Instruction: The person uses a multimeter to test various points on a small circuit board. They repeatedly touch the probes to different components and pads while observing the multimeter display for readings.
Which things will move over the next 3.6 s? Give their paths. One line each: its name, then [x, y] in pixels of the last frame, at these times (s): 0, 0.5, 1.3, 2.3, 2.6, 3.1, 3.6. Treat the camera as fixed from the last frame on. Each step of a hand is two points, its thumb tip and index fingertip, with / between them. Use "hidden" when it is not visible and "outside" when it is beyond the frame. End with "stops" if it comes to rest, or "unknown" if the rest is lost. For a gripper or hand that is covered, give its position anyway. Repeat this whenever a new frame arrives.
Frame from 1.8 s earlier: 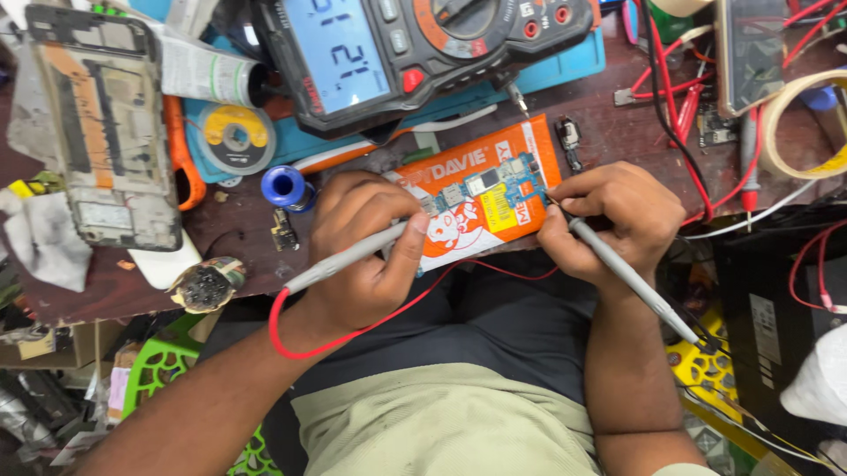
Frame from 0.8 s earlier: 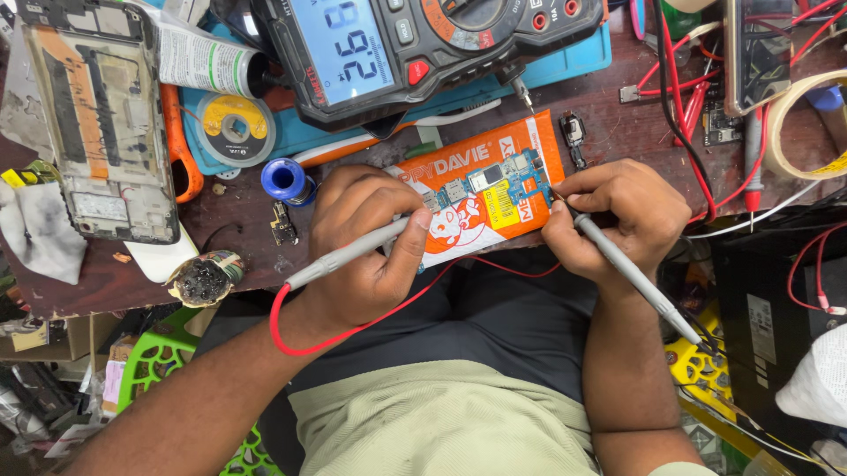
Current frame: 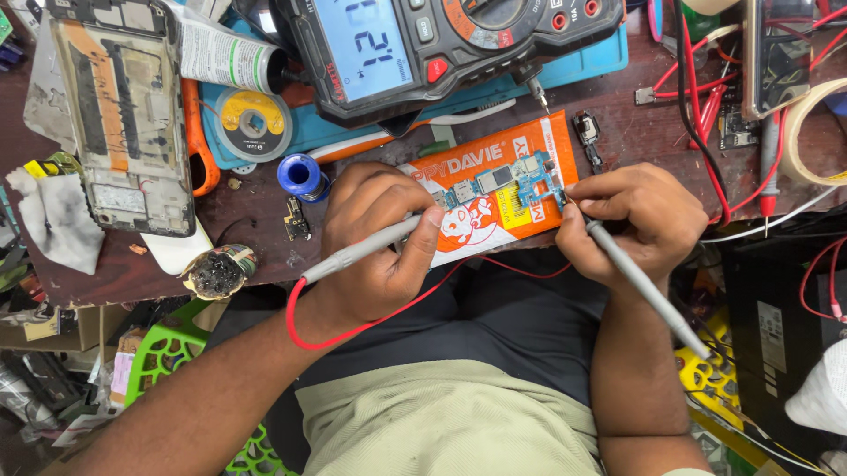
grey multimeter probe with black lead: [641, 282] [621, 277] [623, 277] [624, 276] [624, 275] [618, 274] [617, 272]
right hand: [572, 197]/[598, 210] [538, 217]/[557, 216] [539, 217]/[560, 218] [535, 217]/[557, 216] stops

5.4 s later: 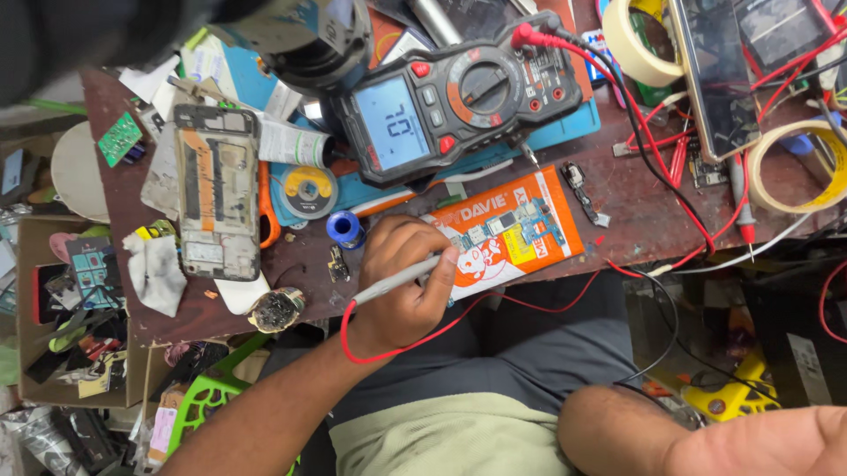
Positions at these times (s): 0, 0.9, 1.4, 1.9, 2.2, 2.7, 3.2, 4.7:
grey multimeter probe with red lead: [401, 278] [397, 278] [395, 279] [399, 276] [399, 274] [384, 266] [346, 271] [379, 272]
grey multimeter probe with black lead: hidden hidden hidden hidden hidden [601, 342] [518, 297] [533, 330]
left hand: [454, 251]/[447, 253] [454, 246]/[448, 250] [453, 247]/[448, 248] [452, 247]/[445, 249] [452, 247]/[445, 249] [437, 244]/[435, 246] [408, 242]/[415, 250] [429, 246]/[429, 244]

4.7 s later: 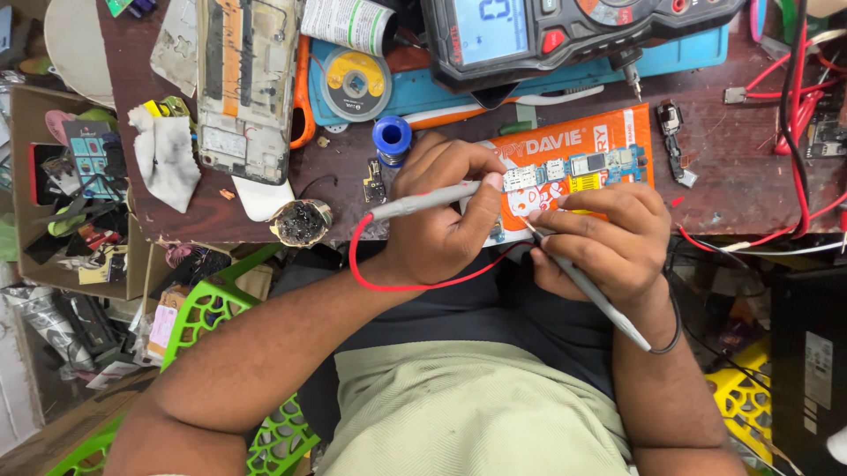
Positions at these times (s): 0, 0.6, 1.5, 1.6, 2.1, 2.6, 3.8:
grey multimeter probe with red lead: [429, 200] [455, 248] [467, 227] [467, 224] [477, 243] [459, 243] [461, 251]
grey multimeter probe with black lead: [592, 291] [594, 268] [646, 301] [636, 305] [649, 318] [641, 295] [636, 291]
left hand: [493, 177]/[493, 175] [508, 201]/[512, 192] [505, 206]/[506, 188] [512, 203]/[511, 185] [526, 225]/[529, 213] [516, 210]/[519, 203] [511, 208]/[514, 204]
right hand: [533, 233]/[551, 239] [539, 209]/[556, 208] [571, 228]/[583, 217] [565, 228]/[583, 228] [532, 277]/[552, 263] [567, 290]/[567, 253] [581, 271]/[601, 270]

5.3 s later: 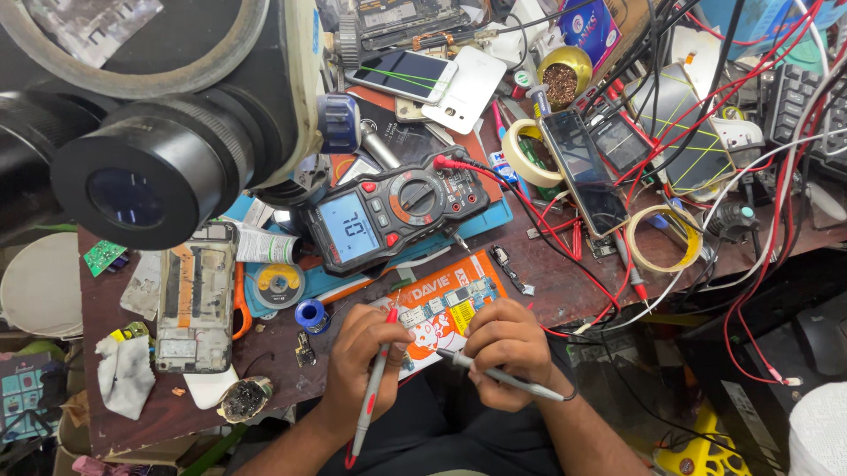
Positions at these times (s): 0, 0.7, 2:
grey multimeter probe with black lead: [508, 378] [529, 359] [463, 274]
right hand: [468, 368]/[476, 367] [492, 359]/[491, 349] [568, 211]/[631, 151]

